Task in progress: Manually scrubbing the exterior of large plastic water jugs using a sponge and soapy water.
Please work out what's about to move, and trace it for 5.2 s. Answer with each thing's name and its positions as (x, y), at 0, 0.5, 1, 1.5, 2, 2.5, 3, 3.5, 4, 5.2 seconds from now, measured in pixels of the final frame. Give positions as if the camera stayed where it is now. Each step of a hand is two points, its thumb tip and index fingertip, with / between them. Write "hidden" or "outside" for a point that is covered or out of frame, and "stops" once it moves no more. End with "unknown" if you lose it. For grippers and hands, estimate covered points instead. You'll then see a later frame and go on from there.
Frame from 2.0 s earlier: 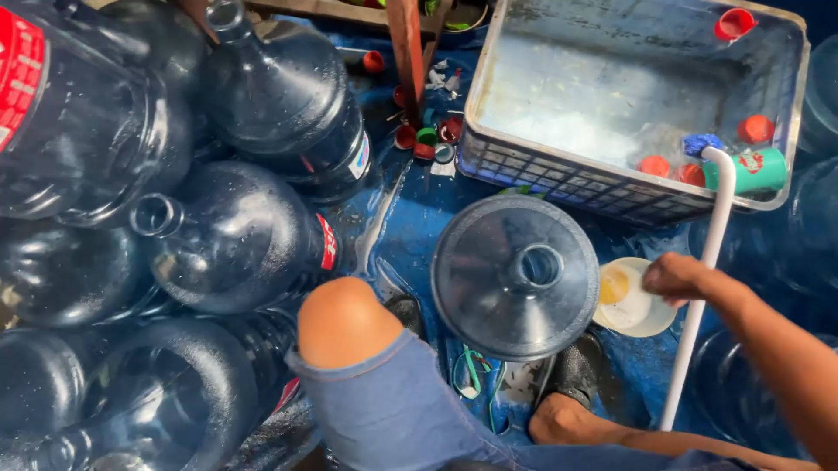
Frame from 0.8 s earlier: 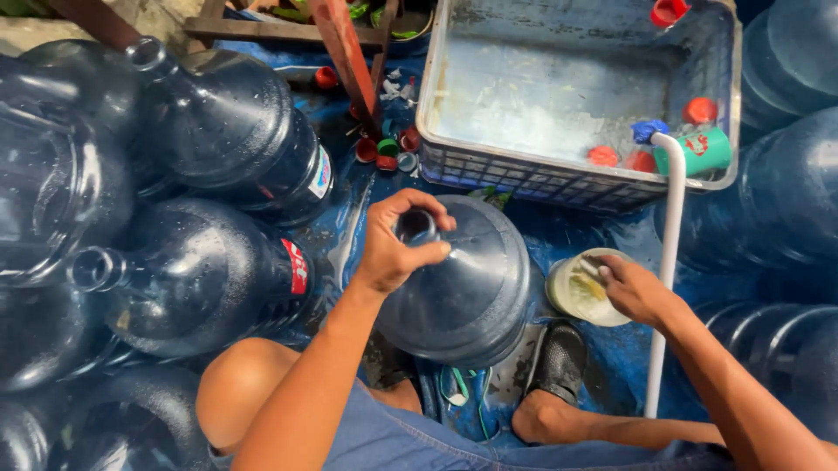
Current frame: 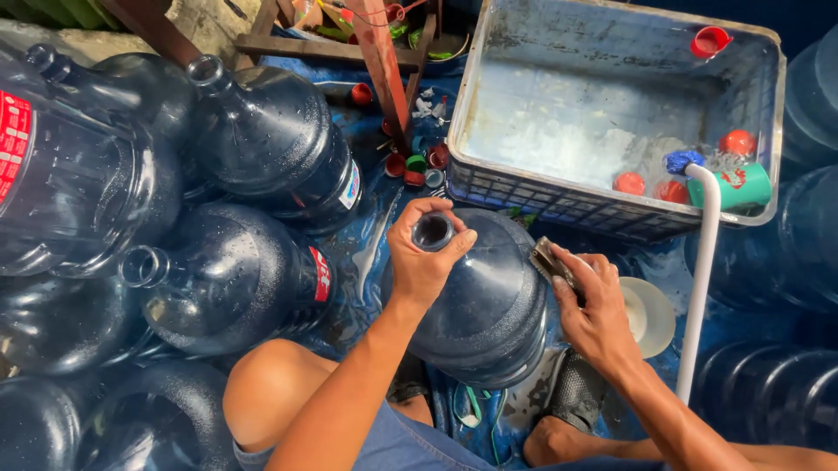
large blue plastic water jug: (469, 296) (480, 303) (479, 312) (478, 298) (471, 296) (467, 296) (468, 303) (475, 303) (492, 290) (480, 289)
dark scouring sponge: (553, 264) (539, 263) (509, 251) (519, 273) (558, 263) (519, 324) (545, 297) (547, 261) (478, 305) (617, 274)
left hand: (477, 234)/(453, 216) (469, 249)/(459, 234) (491, 260)/(487, 242) (465, 249)/(459, 232) (452, 245)/(443, 227) (448, 240)/(435, 217) (441, 244)/(430, 219) (457, 249)/(446, 223) (467, 242)/(463, 215) (459, 226)/(449, 222)
right hand: (556, 283)/(549, 246) (545, 287)/(535, 255) (505, 271)/(502, 238) (535, 304)/(516, 271) (563, 288)/(554, 252) (542, 347)/(514, 315) (556, 318)/(544, 287) (561, 285)/(546, 254) (513, 360)/(472, 296) (622, 291)/(622, 268)

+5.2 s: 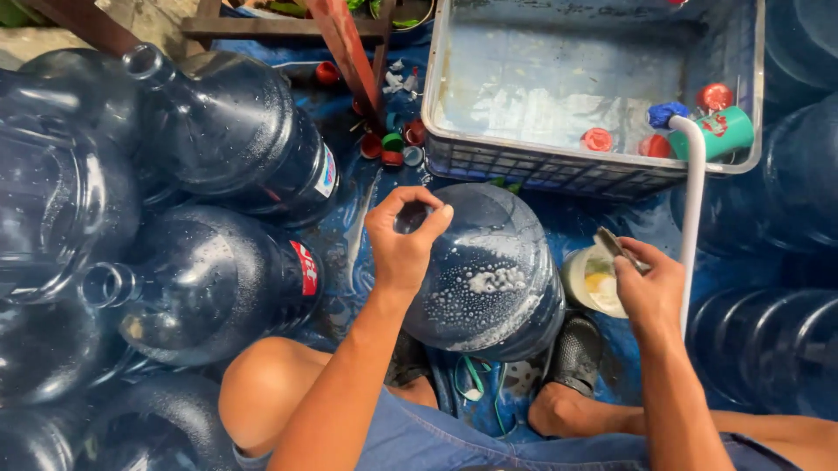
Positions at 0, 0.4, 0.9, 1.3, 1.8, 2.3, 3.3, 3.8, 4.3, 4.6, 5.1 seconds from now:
large blue plastic water jug: (478, 271) (483, 278) (481, 274) (483, 285) (482, 299) (485, 289) (480, 289) (488, 289) (489, 299) (494, 294) (492, 279)
dark scouring sponge: (614, 249) (517, 210) (495, 268) (516, 326) (559, 275) (515, 324) (551, 260) (488, 304) (515, 308) (619, 256) (625, 273)
left hand: (451, 212)/(439, 209) (470, 239)/(463, 229) (454, 244)/(447, 234) (425, 239)/(427, 219) (436, 247)/(439, 228) (424, 230)/(424, 210) (441, 230)/(434, 208) (447, 238)/(441, 218) (430, 252)/(438, 227) (432, 276)/(433, 253) (457, 217)/(437, 201)
right hand: (620, 265)/(619, 242) (520, 238)/(516, 207) (510, 307)/(484, 270) (534, 369)/(516, 326) (564, 303)/(560, 268) (522, 340)/(517, 322) (565, 289)/(550, 255) (530, 338)/(480, 301) (547, 348)/(519, 308) (623, 270)/(614, 259) (644, 279)/(633, 269)

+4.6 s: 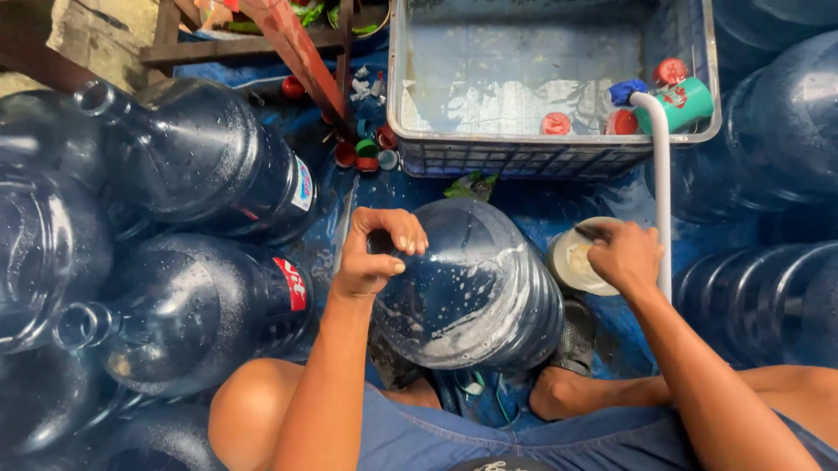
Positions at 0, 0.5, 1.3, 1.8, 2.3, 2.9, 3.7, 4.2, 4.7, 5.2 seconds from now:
dark scouring sponge: (592, 230) (601, 246) (502, 243) (465, 211) (460, 203) (499, 321) (523, 282) (512, 252) (469, 317) (519, 236)
left hand: (403, 274)/(401, 251) (421, 212)/(399, 199) (414, 221)/(399, 213) (423, 220)/(408, 214) (428, 226)/(416, 220) (401, 213)/(388, 203) (392, 213)/(380, 201) (404, 221)/(390, 202) (419, 236)/(408, 215) (450, 253)/(434, 233)
right hand: (597, 244)/(588, 234) (619, 250)/(608, 242) (535, 273)/(502, 243) (477, 244)/(463, 214) (485, 220)/(461, 199) (512, 343)/(496, 320) (523, 309)/(516, 285) (534, 294)/(509, 258) (509, 356)/(471, 313) (549, 275)/(515, 230)

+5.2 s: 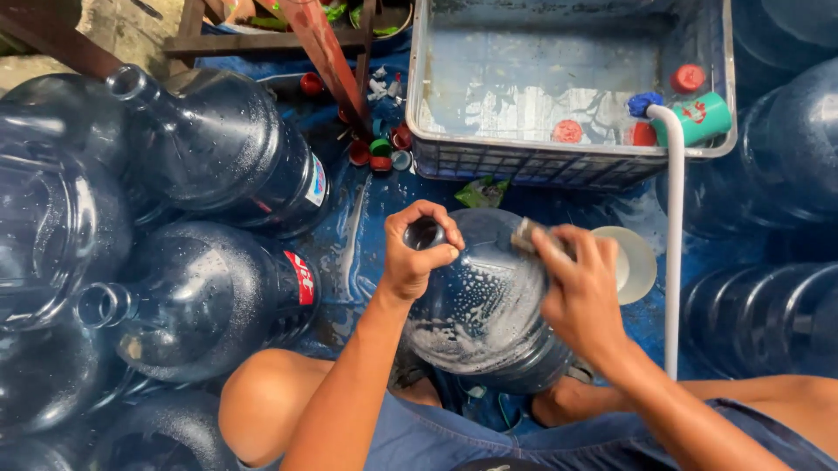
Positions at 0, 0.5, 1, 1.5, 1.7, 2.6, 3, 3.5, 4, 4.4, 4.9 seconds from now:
large blue plastic water jug: (483, 298) (484, 292) (477, 287) (478, 285) (474, 289) (470, 276) (468, 282) (477, 274) (474, 272) (477, 274) (472, 284)
dark scouring sponge: (532, 238) (487, 247) (519, 273) (518, 292) (542, 284) (523, 297) (532, 250) (535, 241) (513, 313) (508, 320) (513, 247)
left hand: (461, 252)/(445, 232) (472, 251)/(462, 237) (449, 230)/(426, 201) (432, 216)/(418, 206) (427, 217)/(413, 208) (402, 205)/(390, 194) (408, 212)/(394, 200) (438, 217)/(419, 200) (419, 216)/(403, 194) (417, 219)/(404, 194) (435, 230)/(415, 208)
right hand: (560, 278)/(528, 232) (484, 276)/(477, 241) (542, 304)/(523, 271) (533, 326)/(518, 291) (554, 321)/(541, 285) (522, 324)/(522, 297) (538, 285)/(537, 252) (553, 271)/(535, 235) (532, 351)/(508, 311) (528, 352)/(503, 318) (544, 287)/(510, 244)

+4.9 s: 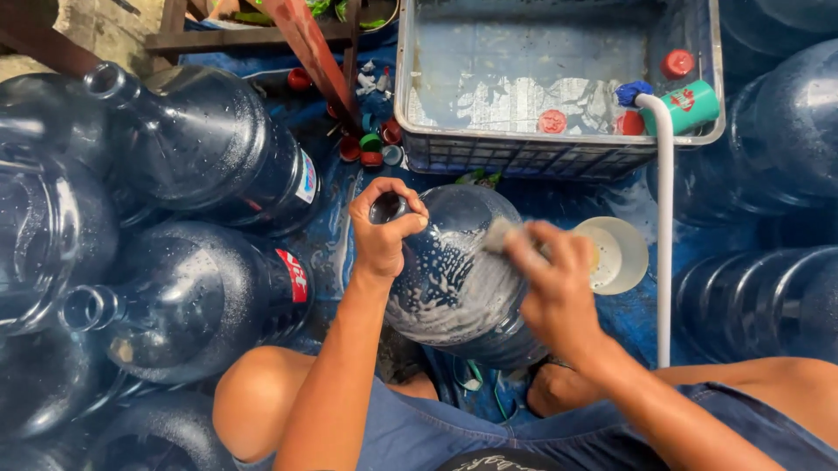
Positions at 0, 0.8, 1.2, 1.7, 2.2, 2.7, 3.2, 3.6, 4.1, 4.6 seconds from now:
large blue plastic water jug: (465, 275) (478, 285) (468, 277) (468, 269) (467, 271) (472, 279) (472, 279) (481, 283) (473, 270) (475, 276)
dark scouring sponge: (504, 237) (589, 263) (524, 254) (479, 299) (502, 275) (516, 264) (515, 251) (536, 232) (599, 245) (493, 240)
left hand: (427, 222)/(407, 200) (419, 209)/(401, 184) (415, 195)/(388, 177) (394, 198)/(380, 184) (393, 196)/(382, 187) (389, 210)/(376, 197) (397, 213)/(371, 202) (416, 219)/(394, 202) (414, 195)/(384, 167) (435, 206)/(422, 188)
right hand: (536, 276)/(501, 234) (587, 270)/(607, 264) (542, 280)/(531, 243) (494, 325)/(475, 296) (514, 306)/(504, 273) (502, 287)/(523, 257) (507, 278)/(523, 237) (549, 258)/(537, 219) (602, 252)/(608, 241) (532, 285)/(496, 240)

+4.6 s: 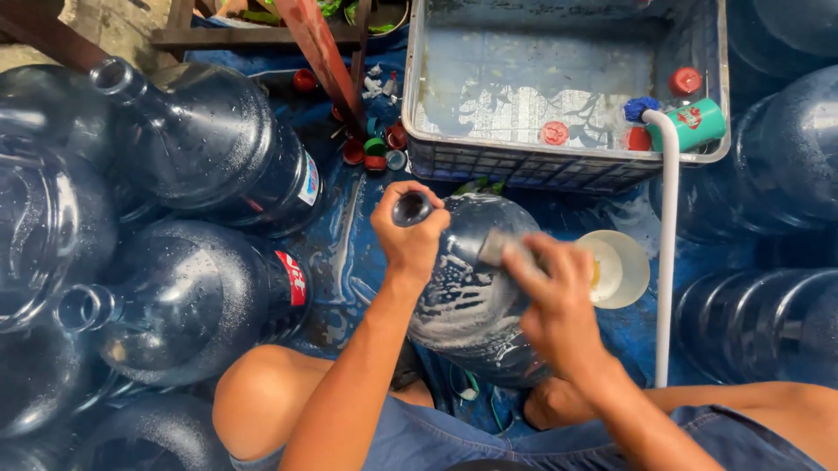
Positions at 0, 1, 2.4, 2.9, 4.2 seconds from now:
dark scouring sponge: (499, 250) (491, 232) (542, 248) (482, 322) (517, 258)
left hand: (441, 214)/(429, 197) (451, 230)/(440, 212) (430, 224)/(416, 202) (416, 214)/(404, 194) (402, 211)/(389, 195)
right hand: (536, 296)/(502, 251) (538, 267)/(491, 231) (555, 291)/(539, 248) (506, 361)/(487, 325) (534, 299)/(518, 258)

